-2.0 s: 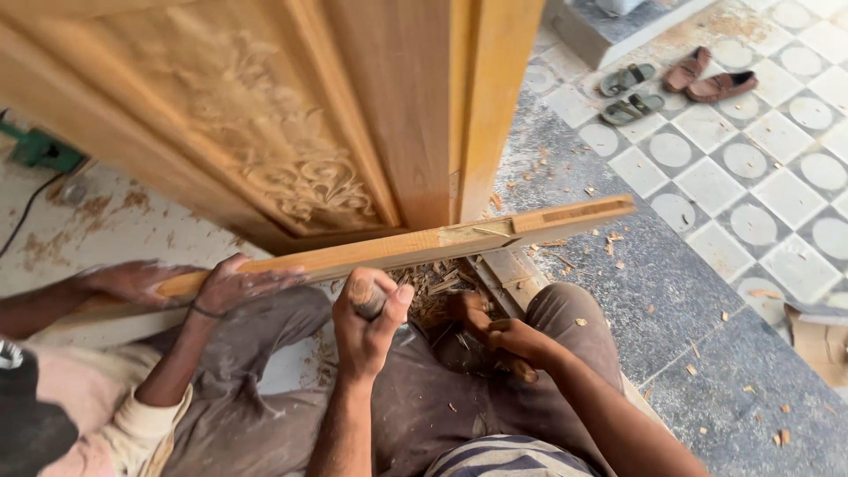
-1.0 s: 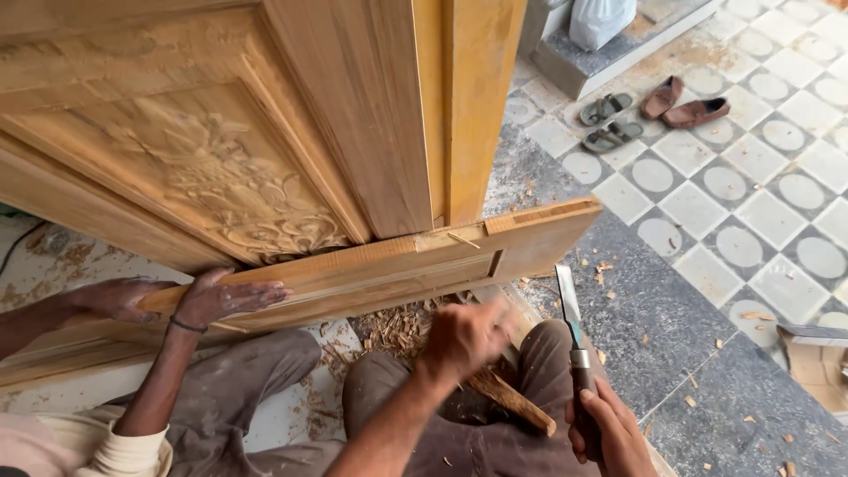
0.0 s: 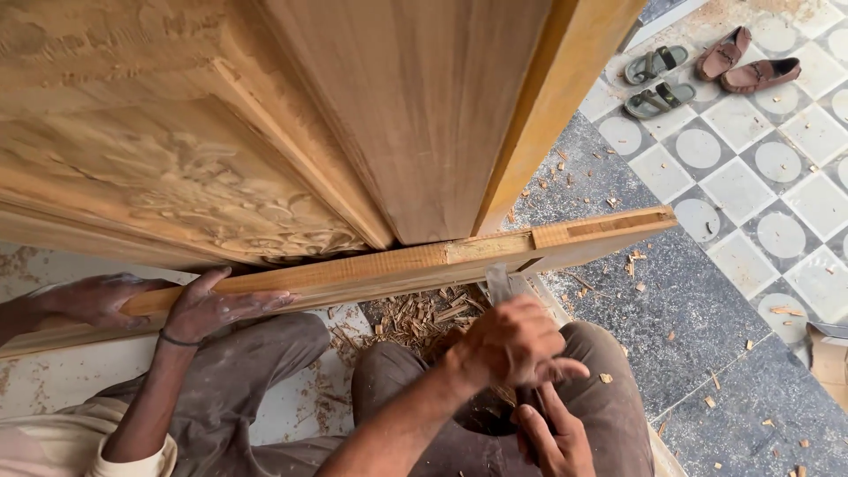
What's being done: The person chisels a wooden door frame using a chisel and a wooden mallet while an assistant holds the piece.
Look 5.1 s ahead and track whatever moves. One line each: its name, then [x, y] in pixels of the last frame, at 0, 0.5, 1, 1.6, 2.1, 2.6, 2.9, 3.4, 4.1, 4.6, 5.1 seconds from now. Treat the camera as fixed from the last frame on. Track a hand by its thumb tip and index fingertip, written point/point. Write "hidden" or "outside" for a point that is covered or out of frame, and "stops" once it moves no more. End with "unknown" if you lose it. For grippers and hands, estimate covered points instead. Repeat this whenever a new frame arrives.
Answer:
chisel with dark wooden handle: [518, 364] [505, 355] [503, 352] [508, 342] [500, 351] [499, 362] [503, 361] [492, 359] [496, 351] [499, 359] [482, 359]
left hand: [583, 377]/[534, 361] [567, 347]/[515, 340] [562, 340]/[515, 338] [556, 332]/[512, 331] [557, 332]/[517, 335] [550, 336]/[515, 341] [551, 331]/[513, 342] [540, 336]/[501, 345] [546, 321]/[511, 333] [542, 326]/[509, 339] [527, 329]/[491, 343]
right hand: [527, 411]/[533, 381] [508, 395]/[523, 356] [507, 390]/[520, 353] [511, 380]/[522, 346] [506, 388]/[520, 351] [508, 396]/[521, 357] [513, 397]/[526, 360] [498, 404]/[508, 372] [503, 386]/[516, 351] [509, 391]/[517, 358] [487, 393]/[499, 362]

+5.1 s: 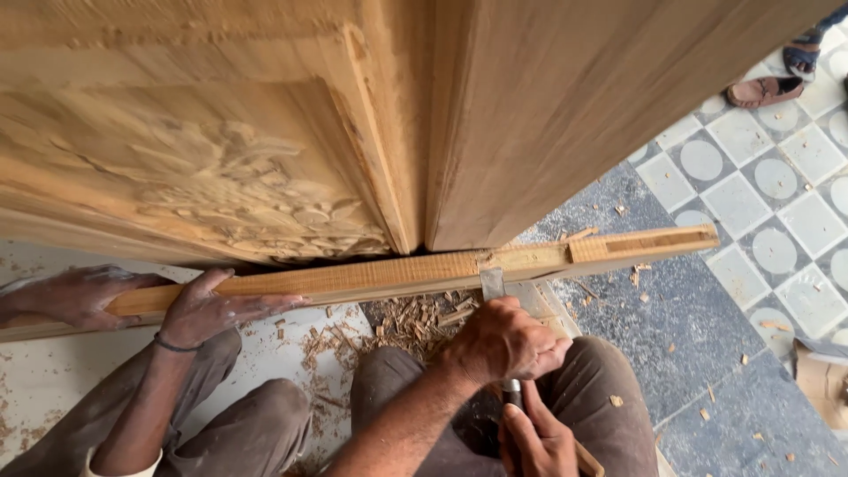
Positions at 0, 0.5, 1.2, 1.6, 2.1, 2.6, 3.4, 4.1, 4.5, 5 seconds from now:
chisel with dark wooden handle: [509, 371] [503, 347] [505, 370] [503, 359] [514, 363] [500, 355] [491, 364] [492, 357] [496, 364] [503, 351]
left hand: [564, 345]/[524, 357] [561, 323]/[542, 317] [563, 338]/[525, 357] [559, 322]/[522, 342] [570, 325]/[535, 346] [558, 320]/[519, 340] [549, 331]/[507, 350] [541, 320]/[507, 340] [547, 337]/[515, 350] [562, 320]/[524, 330]
right hand: [511, 406]/[522, 372] [501, 381]/[511, 345] [508, 408]/[516, 368] [504, 390]/[509, 352] [519, 398]/[519, 357] [497, 388]/[506, 353] [490, 400]/[502, 367] [493, 387]/[505, 356] [497, 400]/[508, 362] [506, 386]/[515, 358]

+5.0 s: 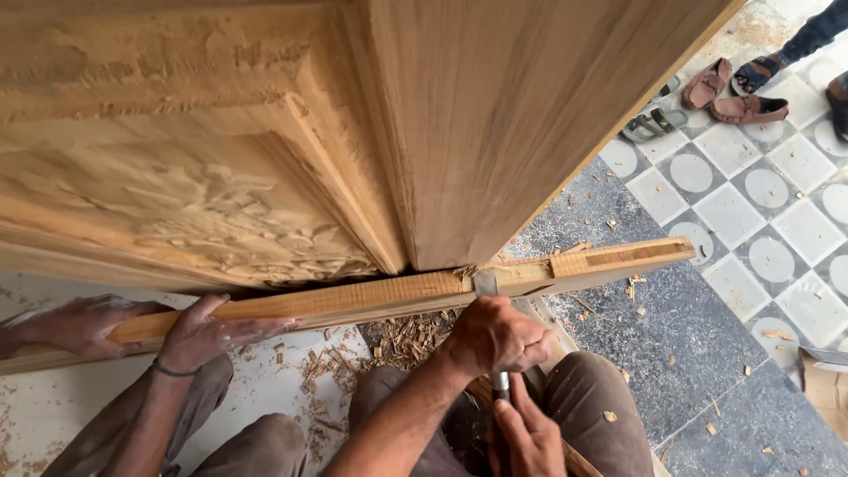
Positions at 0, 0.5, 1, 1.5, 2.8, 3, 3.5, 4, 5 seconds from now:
chisel with dark wooden handle: [498, 371] [507, 377] [514, 378] [522, 379] [547, 379] [545, 378] [544, 375] [538, 363] [557, 380]
left hand: [551, 338]/[516, 349] [559, 340]/[525, 359] [567, 339]/[534, 351] [575, 346]/[541, 362] [598, 342]/[562, 363] [597, 340]/[562, 360] [597, 336]/[564, 355] [589, 327]/[560, 344] [616, 346]/[578, 362]
right hand: [503, 406]/[512, 378] [510, 406]/[519, 373] [519, 406]/[526, 370] [525, 412]/[530, 380] [549, 406]/[552, 373] [548, 404]/[550, 372] [548, 404]/[554, 372] [544, 394]/[544, 359] [561, 409]/[563, 374]

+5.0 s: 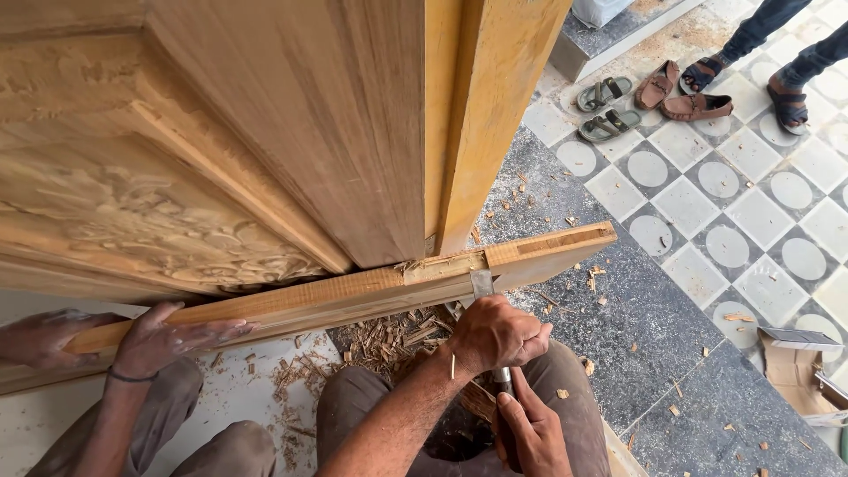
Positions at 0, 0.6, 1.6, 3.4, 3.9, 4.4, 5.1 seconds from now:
chisel with dark wooden handle: [500, 366] [500, 365] [504, 363] hidden hidden hidden [524, 367]
left hand: [548, 328]/[515, 347] [546, 326]/[514, 346] [546, 320]/[517, 337] [404, 268]/[409, 241] [377, 263]/[374, 229] [419, 296]/[416, 261] [438, 338]/[431, 334]

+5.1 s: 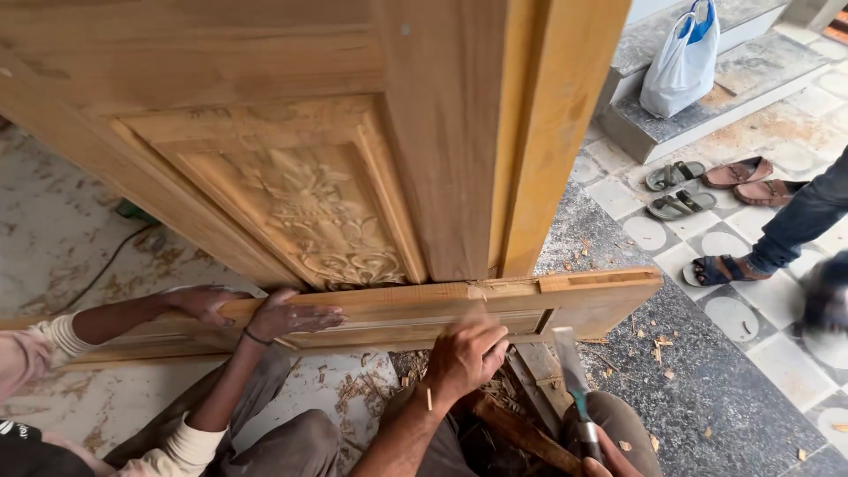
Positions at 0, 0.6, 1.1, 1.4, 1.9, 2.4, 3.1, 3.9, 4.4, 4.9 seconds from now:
chisel with dark wooden handle: [583, 411] [481, 370] [484, 365] [486, 366] [496, 368] [510, 377] [535, 364] [540, 362] [517, 371] [515, 363]
left hand: [505, 340]/[500, 336] [486, 347]/[480, 342] [523, 347]/[492, 363] [527, 346]/[505, 358] [533, 344]/[504, 357] [550, 346]/[522, 359] [575, 345]/[547, 357] [585, 332]/[556, 346] [558, 338]/[530, 354] [555, 340]/[532, 350]
right hand: [586, 451]/[586, 417] [484, 400]/[497, 371] [486, 396]/[489, 382] [494, 400]/[496, 381] [501, 405]/[504, 386] [516, 401]/[510, 388] [540, 399]/[539, 384] [551, 391]/[554, 374] [523, 397]/[531, 372] [523, 399]/[520, 387]

